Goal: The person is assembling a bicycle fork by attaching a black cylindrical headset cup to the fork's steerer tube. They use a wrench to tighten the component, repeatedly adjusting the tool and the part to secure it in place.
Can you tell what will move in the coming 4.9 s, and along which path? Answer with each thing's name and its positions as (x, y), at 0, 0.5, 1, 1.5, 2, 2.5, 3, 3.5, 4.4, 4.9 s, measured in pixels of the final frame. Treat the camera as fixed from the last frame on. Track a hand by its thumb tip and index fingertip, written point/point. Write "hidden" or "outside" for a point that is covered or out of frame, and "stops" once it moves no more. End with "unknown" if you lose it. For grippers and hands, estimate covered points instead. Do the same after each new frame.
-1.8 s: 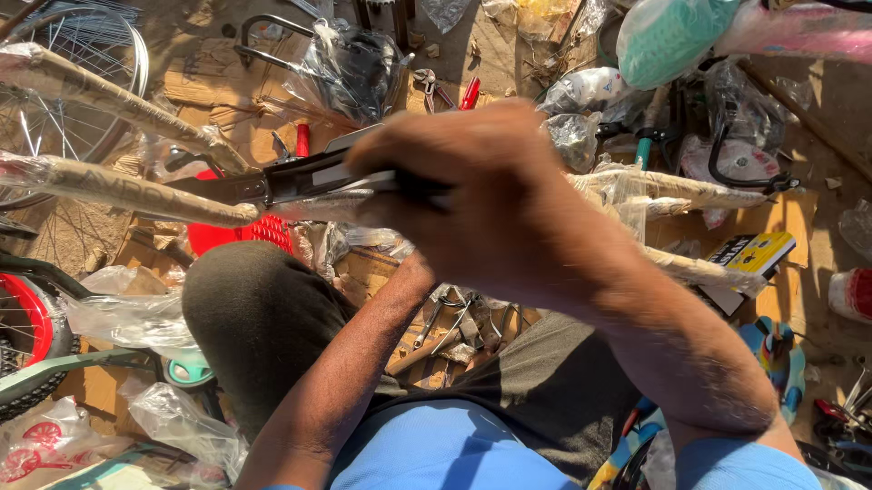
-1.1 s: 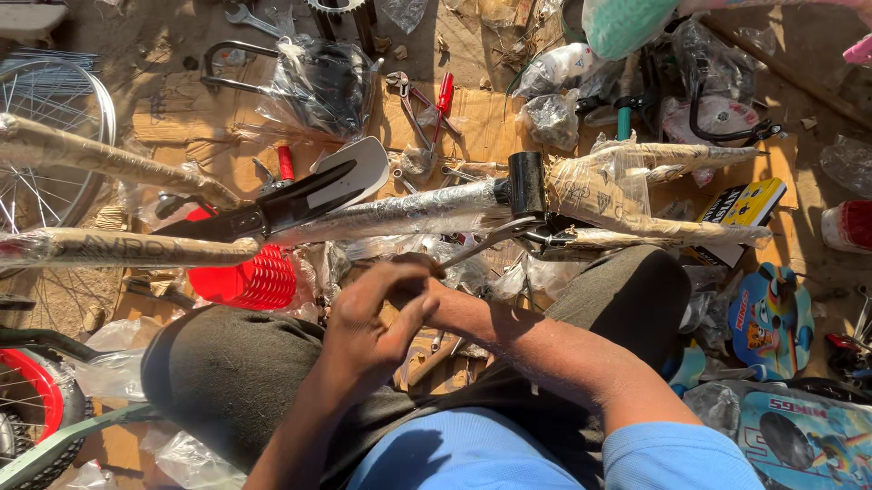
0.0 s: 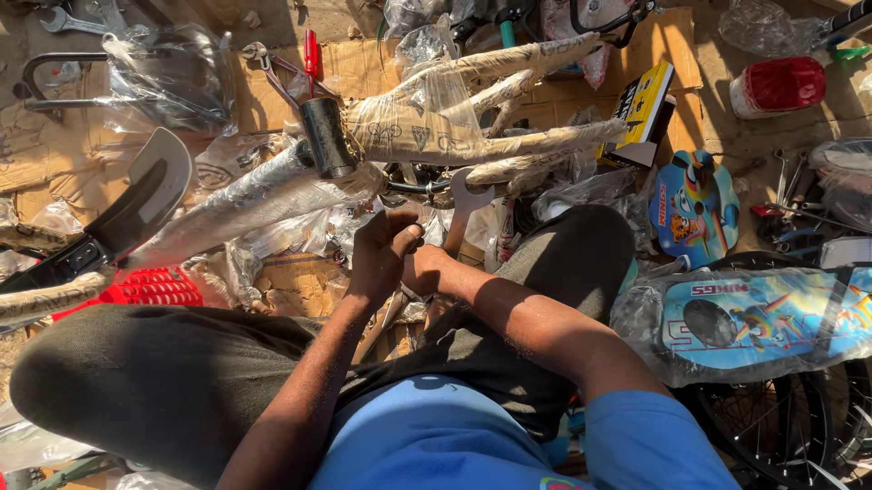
paper-wrapped bicycle frame with fork and black mudguard: (293, 163) (361, 131) (352, 163) (346, 167) (339, 172) (328, 173) (327, 176) (251, 161) (342, 168) (332, 136)
large flat double-ended wrench: (452, 238) (412, 244) stops
small round black bearing cup: hidden hidden hidden hidden hidden hidden (579, 95) (549, 147) (495, 116) (414, 150)
left hand: (414, 229)/(414, 217) (363, 74)/(345, 45) (348, 102)/(346, 88) (342, 105)/(338, 93) (342, 97)/(339, 92) (332, 106)/(330, 96) (323, 109)/(324, 102) (229, 126)/(217, 122) (315, 162)/(335, 160) (323, 161)/(316, 125)
right hand: (405, 278)/(407, 275) (539, 243)/(528, 225) (514, 123)/(519, 115) (490, 135)/(494, 129) (528, 125)/(531, 122) (506, 134)/(518, 124) (593, 102)/(591, 84) (557, 161)/(565, 125) (484, 130)/(510, 118) (412, 162)/(437, 144)

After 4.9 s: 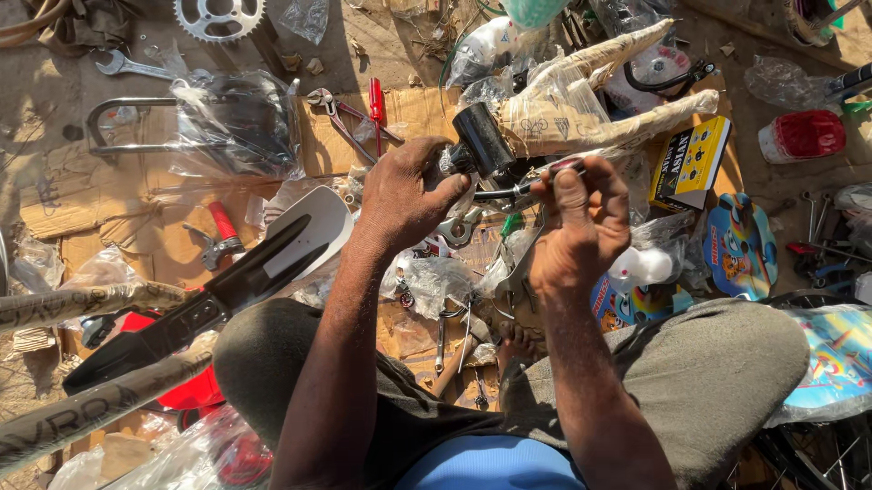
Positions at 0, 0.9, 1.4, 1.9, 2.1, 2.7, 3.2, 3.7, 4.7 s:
small round black bearing cup: (567, 169) (512, 182) stops
left hand: (462, 180)/(444, 148) (454, 195)/(450, 154) (460, 187)/(449, 146) (470, 189)/(452, 145) stops
right hand: (568, 180)/(589, 164) (496, 192)/(522, 170) (498, 191)/(523, 174) (507, 184)/(520, 172) (509, 183)/(521, 173) (500, 188)/(526, 172) (518, 176)/(516, 175) (501, 183)/(524, 165) (501, 187)/(522, 166)

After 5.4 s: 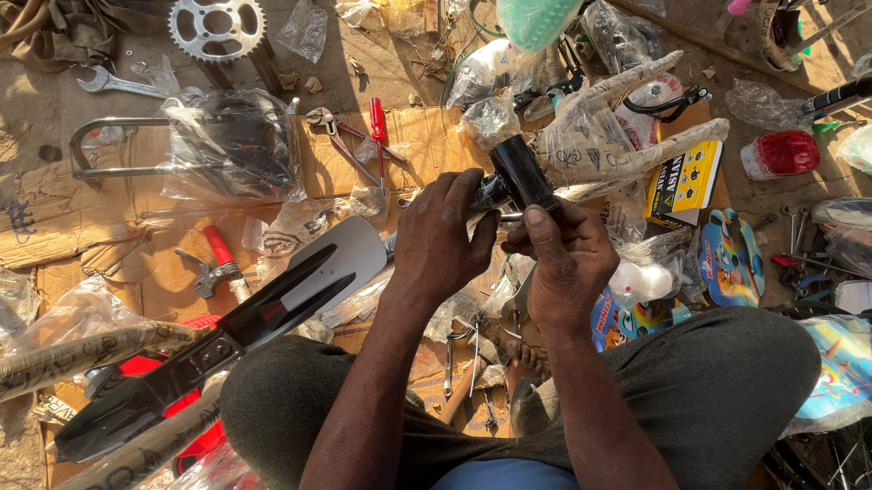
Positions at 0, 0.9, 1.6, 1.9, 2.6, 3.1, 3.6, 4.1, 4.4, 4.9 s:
left hand: (490, 218)/(475, 172) (490, 219)/(474, 174) (486, 219)/(473, 175) (487, 222)/(472, 172) (486, 225)/(473, 174) (481, 221)/(472, 179) (483, 220)/(476, 190) (486, 225)/(473, 194) (485, 233)/(473, 195) (518, 221)/(491, 187)
right hand: (538, 218)/(544, 206) (541, 218)/(545, 206) (528, 218)/(554, 194) (535, 205)/(545, 201) (545, 213)/(521, 229) (514, 233)/(525, 238) (519, 218)/(530, 231) (525, 219)/(533, 229) (531, 228)/(553, 231) (532, 263)/(545, 258)

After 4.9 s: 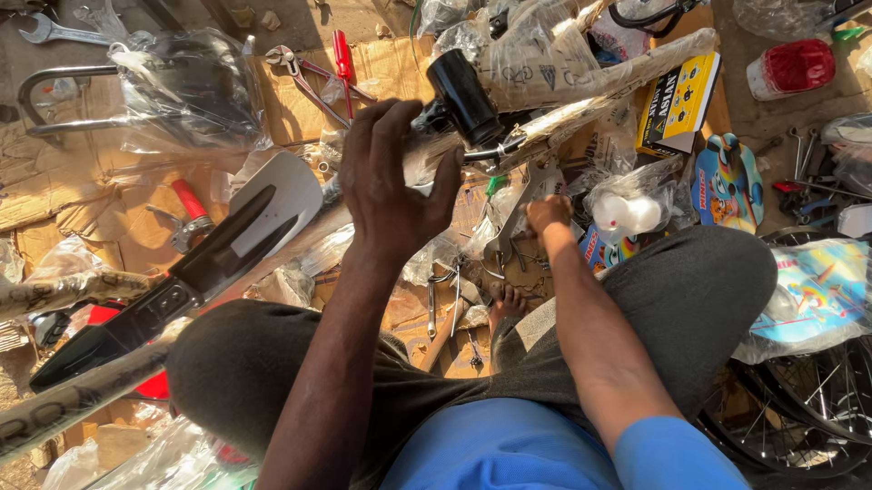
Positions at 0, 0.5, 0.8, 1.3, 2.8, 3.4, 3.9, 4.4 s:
paper-wrapped bicycle frame with fork and black mudguard: (429, 120) (443, 123) (431, 126) (438, 121) (430, 125) (376, 218) (376, 218) (434, 121)
large flat double-ended wrench: (515, 220) (535, 216) (551, 214) (589, 195) (667, 142) (579, 237) (525, 294) (585, 188)
small round black bearing cup: (485, 136) (485, 136) (485, 136) (485, 136) (485, 135) (511, 135) (547, 136) (547, 136)
left hand: (456, 141)/(416, 102) (474, 159)/(462, 162) (470, 159)/(458, 162) (478, 163)/(469, 149) (474, 155)/(462, 151) (742, 63)/outside (325, 182)/(310, 170) (487, 165)/(471, 160)
right hand: (522, 205)/(535, 198) (515, 206)/(511, 212) (521, 197)/(515, 194) (530, 178)/(525, 186) (553, 131)/(594, 133) (442, 100)/(474, 125) (472, 287)/(476, 271) (518, 181)/(516, 184)

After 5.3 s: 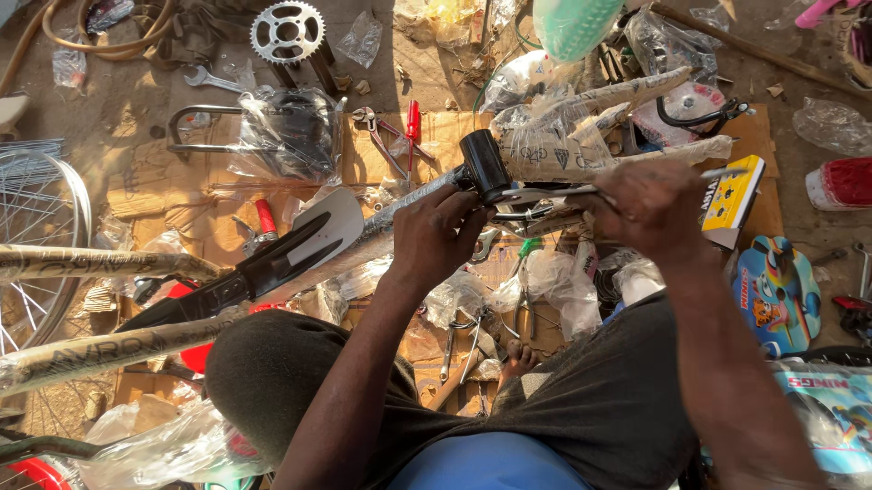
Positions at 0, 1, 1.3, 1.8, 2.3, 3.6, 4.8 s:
paper-wrapped bicycle frame with fork and black mudguard: (452, 181) (451, 174) (450, 175) (401, 258) (448, 182) (453, 166) (457, 174)
large flat double-ended wrench: (606, 188) (609, 181) (619, 168) (541, 102) (537, 266) (470, 235) (534, 216)
left hand: (489, 209)/(478, 204) (486, 205)/(481, 200) (485, 206)/(480, 202) (430, 158)/(360, 70) (478, 203)/(469, 199) (475, 199)/(479, 185) (465, 198)/(467, 186)
right hand: (573, 198)/(598, 190) (572, 197)/(596, 181) (571, 190)/(600, 171) (500, 167)/(514, 182) (527, 263)/(518, 263) (465, 233)/(448, 235) (510, 214)/(524, 211)

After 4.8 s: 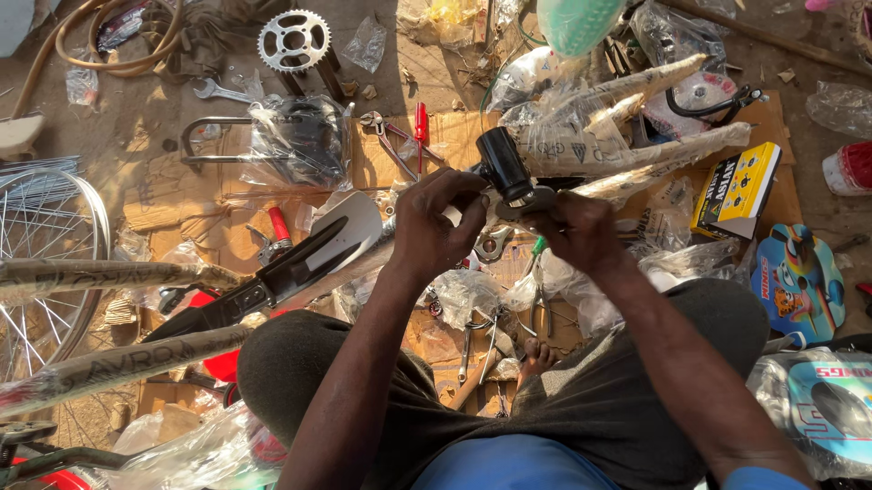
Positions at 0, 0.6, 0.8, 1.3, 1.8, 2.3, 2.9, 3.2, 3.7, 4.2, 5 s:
paper-wrapped bicycle frame with fork and black mudguard: (473, 176) (338, 227) (338, 227) (338, 227) (338, 227) (487, 181) (482, 174) (480, 172) (468, 171) (469, 180) (482, 184)
large flat double-ended wrench: (552, 215) (776, 35) (636, 114) (427, 232) (493, 271) (511, 314) (522, 237) (519, 229) (598, 187) (647, 210) (601, 238)
left hand: (482, 199)/(484, 187) (797, 120)/(757, 24) (742, 55)/(733, 17) (378, 237)/(367, 236) (467, 315)/(447, 308) (494, 204)/(492, 202) (503, 211)/(495, 208) (502, 207)/(494, 201) (506, 205)/(490, 206) (502, 204)/(492, 200) (492, 191)/(487, 189)
right hand: (527, 214)/(541, 210) (587, 163)/(605, 163) (539, 172)/(566, 166) (439, 258)/(431, 267) (488, 256)/(471, 251) (503, 318)/(497, 326) (523, 237)/(502, 252) (516, 231)/(497, 250) (575, 200)/(603, 203) (635, 222)/(628, 225) (630, 228)/(605, 227)

